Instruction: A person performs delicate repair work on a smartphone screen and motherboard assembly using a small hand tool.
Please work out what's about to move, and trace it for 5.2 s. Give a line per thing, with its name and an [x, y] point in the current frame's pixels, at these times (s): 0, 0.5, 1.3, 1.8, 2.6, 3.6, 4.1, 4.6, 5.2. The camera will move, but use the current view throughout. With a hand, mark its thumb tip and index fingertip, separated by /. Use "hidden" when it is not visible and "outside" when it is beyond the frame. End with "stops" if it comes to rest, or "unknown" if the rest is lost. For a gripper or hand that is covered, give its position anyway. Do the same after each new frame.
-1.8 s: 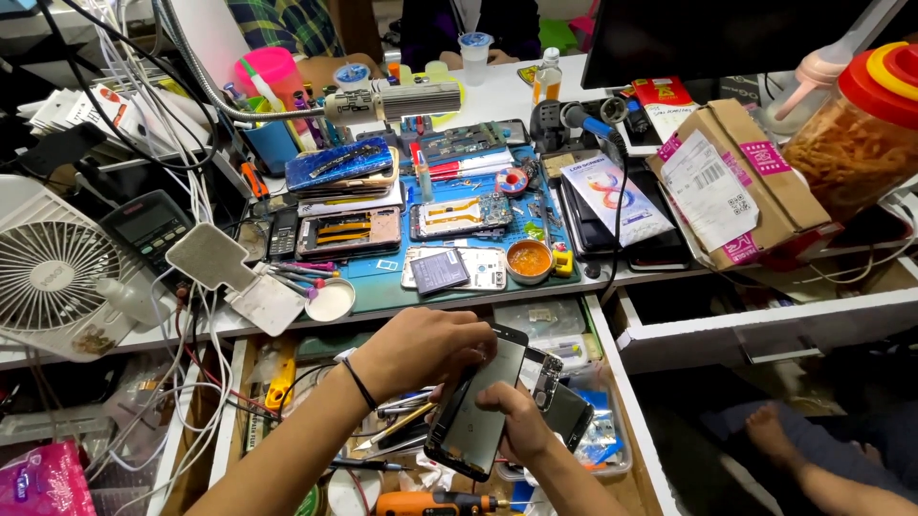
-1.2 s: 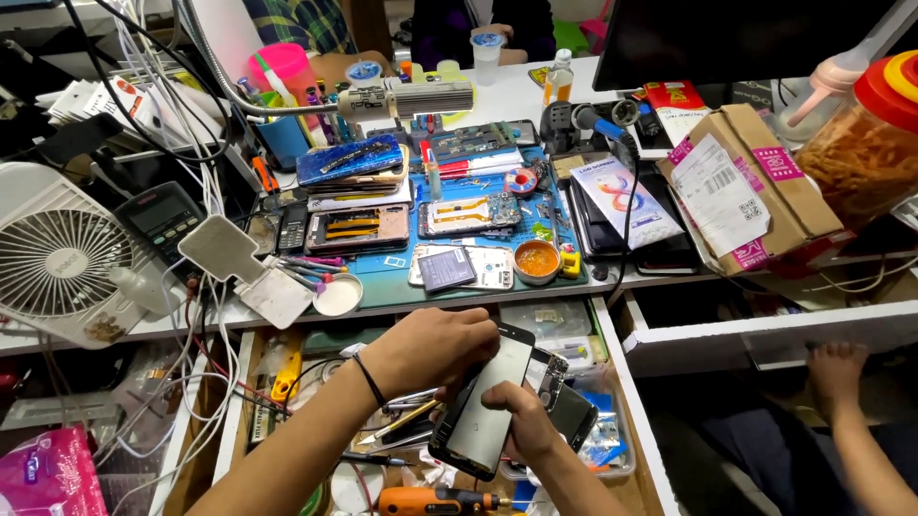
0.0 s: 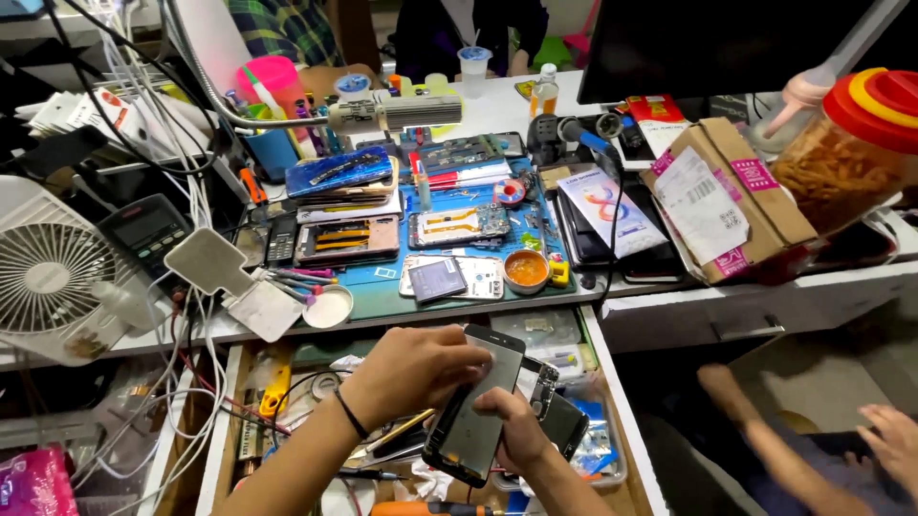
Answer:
black smartphone screen panel: [476, 406] [479, 403] [477, 405] [479, 405] [484, 391] [475, 402] [476, 401] [478, 396] [489, 379]
left hand: [472, 370]/[482, 365] [480, 368]/[481, 370] [467, 365]/[473, 360] [469, 358]/[477, 356] [463, 349]/[465, 344] [459, 370]/[467, 369] [456, 369]/[483, 359] [466, 364]/[473, 368] [485, 369]/[457, 364]
right hand: [478, 399]/[462, 394] [474, 397]/[461, 392] [455, 392]/[453, 372] [475, 374]/[454, 380] [472, 379]/[454, 364] [461, 395]/[455, 367] [458, 398]/[447, 376] [467, 384]/[462, 365] [465, 390]/[465, 360]

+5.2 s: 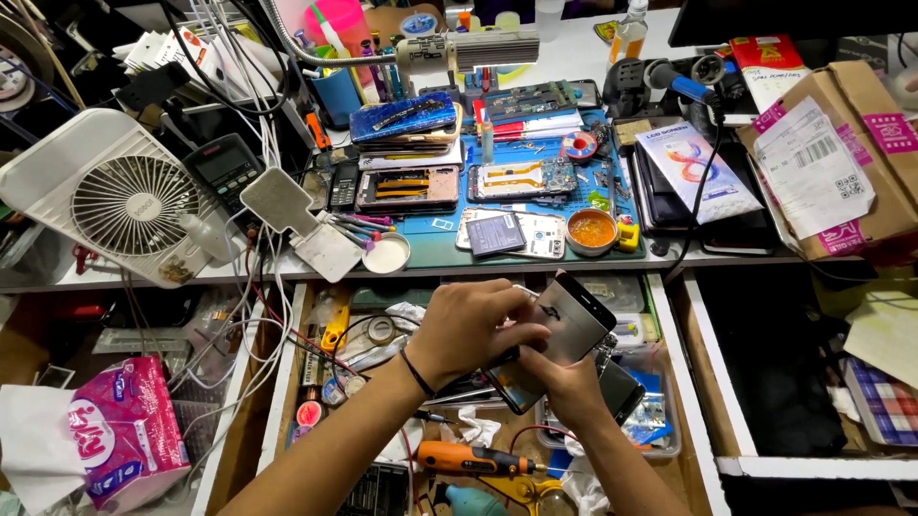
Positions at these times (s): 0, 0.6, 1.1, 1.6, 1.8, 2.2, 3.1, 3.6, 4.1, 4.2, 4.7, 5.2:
black smartphone screen panel: [549, 341] [557, 340] [562, 335] [561, 332] [565, 333] [567, 332] [572, 332] stops
left hand: [549, 331]/[519, 323] [561, 323]/[537, 322] [555, 332]/[550, 322] [554, 327]/[552, 324] [558, 327]/[555, 325] [564, 318]/[560, 319] [564, 319]/[559, 321] [567, 323]/[571, 311] [574, 317]/[570, 316] [573, 316]/[569, 314] [571, 314]/[570, 308] [575, 314]/[577, 308]
right hand: [523, 350]/[524, 320] [518, 357]/[527, 326] [520, 353]/[532, 323] [526, 347]/[538, 317] [523, 348]/[532, 318] [525, 348]/[532, 318] [535, 341]/[537, 312] [543, 340]/[542, 310] [548, 333]/[544, 304] [549, 333]/[545, 303] [557, 329]/[550, 299] [562, 327]/[547, 306]

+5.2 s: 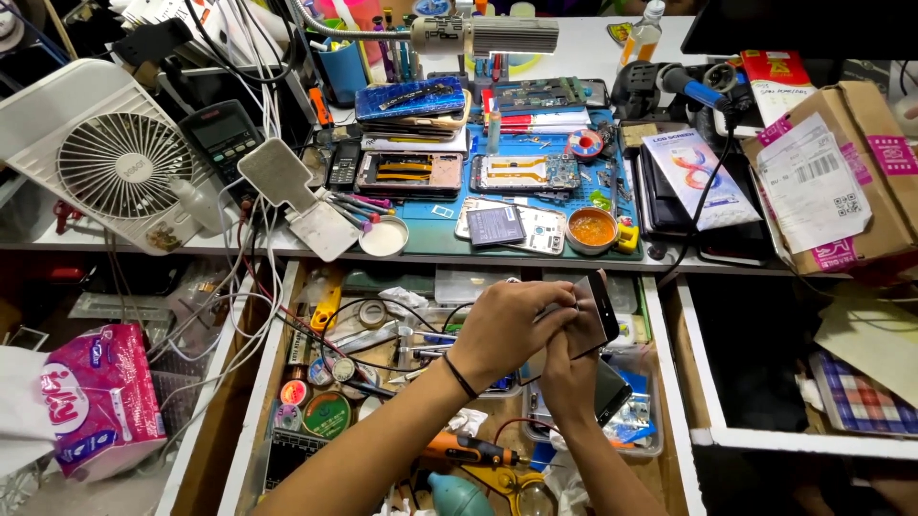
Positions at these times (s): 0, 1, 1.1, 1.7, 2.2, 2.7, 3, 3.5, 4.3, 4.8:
black smartphone screen panel: [574, 325] [570, 323] [570, 323] [575, 320] [576, 320] [570, 323] [568, 327] [557, 335] stops
left hand: [575, 309]/[577, 303] [573, 300]/[569, 302] [573, 299]/[569, 301] [576, 302]/[581, 291] [577, 303]/[576, 299] [568, 295]/[569, 293] [562, 288]/[564, 282] [451, 229]/[441, 240] [425, 267]/[428, 264] [540, 298]/[539, 263]
right hand: [560, 321]/[546, 299] [549, 322]/[536, 301] [549, 323]/[536, 301] [554, 323]/[541, 300] [556, 325]/[542, 301] [556, 321]/[540, 301] [550, 321]/[550, 304] [548, 325]/[531, 301] [544, 328]/[529, 303] [533, 331]/[537, 300]

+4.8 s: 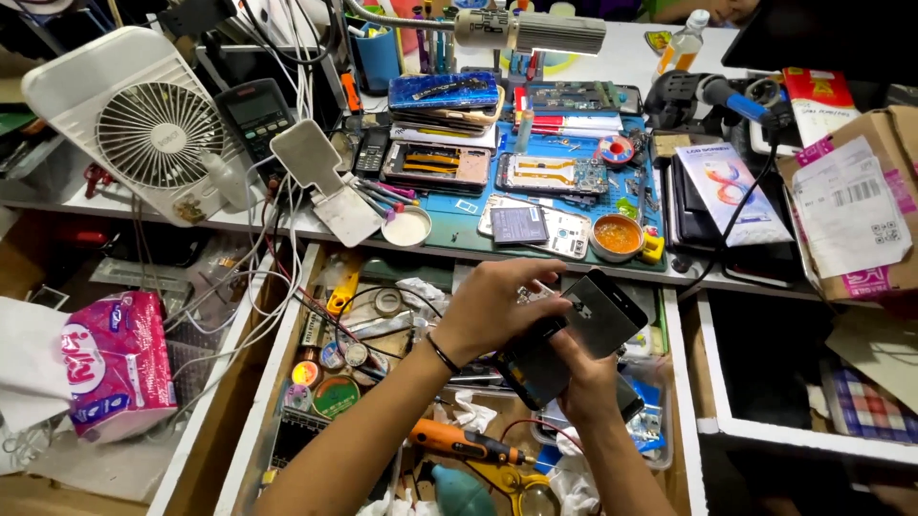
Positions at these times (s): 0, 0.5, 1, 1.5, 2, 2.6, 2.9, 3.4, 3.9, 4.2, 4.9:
left hand: [562, 297]/[563, 261] [582, 313]/[587, 299] [574, 314]/[575, 312] [577, 321]/[581, 312] [576, 319]/[583, 310] [579, 321]/[582, 307] [574, 319]/[586, 316] [571, 317]/[584, 319] [577, 312]/[578, 290] [581, 309]/[580, 298] [579, 313]/[581, 298]

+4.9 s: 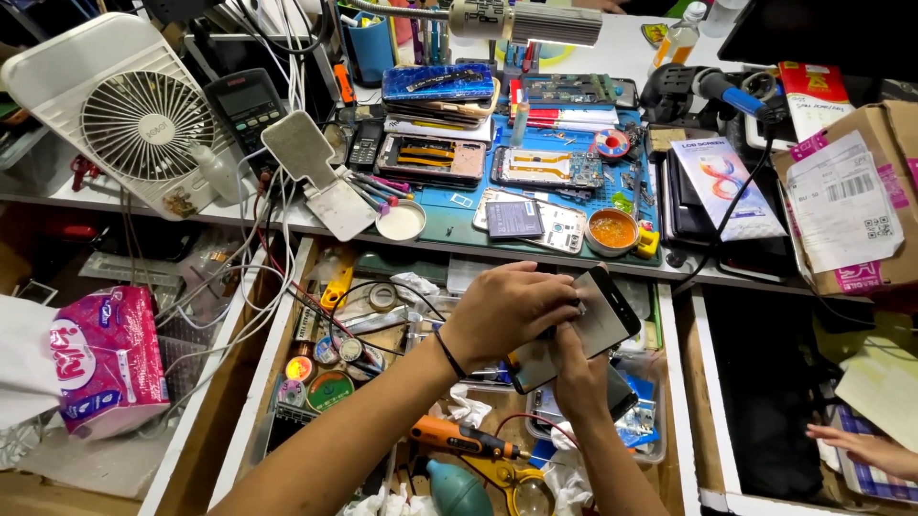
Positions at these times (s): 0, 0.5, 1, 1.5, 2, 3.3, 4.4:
left hand: [575, 311]/[577, 295] [573, 304]/[584, 292] [567, 302]/[583, 296] [565, 299]/[580, 295] [563, 296]/[572, 296] [519, 257]/[535, 239] [461, 232]/[473, 222]

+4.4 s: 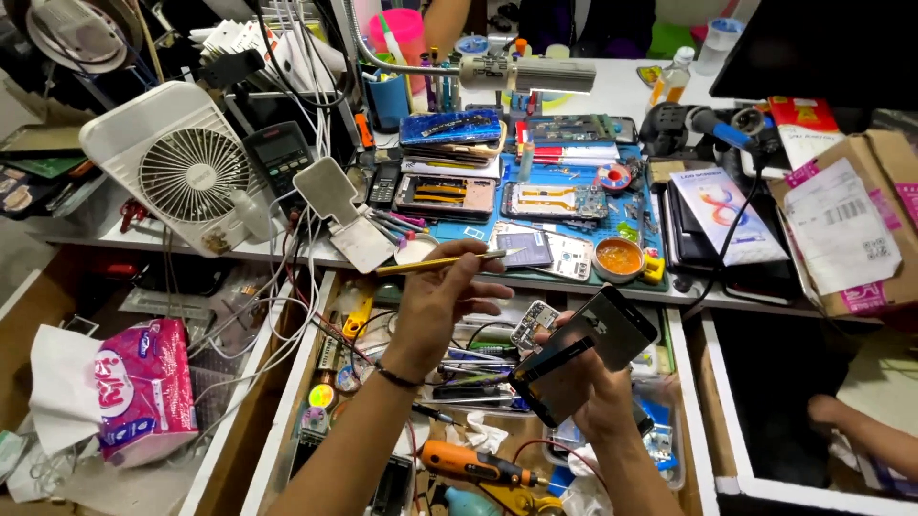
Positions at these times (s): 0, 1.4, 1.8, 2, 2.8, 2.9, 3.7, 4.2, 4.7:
gold-handled craft knife: [445, 261] [510, 299] [508, 306] [508, 310] [508, 309] [508, 309] [513, 301] [429, 229] hidden
left hand: [473, 258]/[485, 249] [549, 308]/[551, 311] [545, 309]/[549, 313] [544, 310]/[549, 313] [543, 313]/[547, 312] [544, 311]/[547, 311] [552, 304]/[553, 302] [479, 257]/[482, 270] [526, 333]/[533, 317]
right hand: [585, 347]/[570, 315] [580, 351]/[568, 320] [578, 353]/[570, 324] [577, 353]/[569, 322] [579, 351]/[567, 324] [579, 352]/[565, 324] [579, 352]/[566, 325] [601, 368]/[569, 339] [575, 381]/[557, 338]

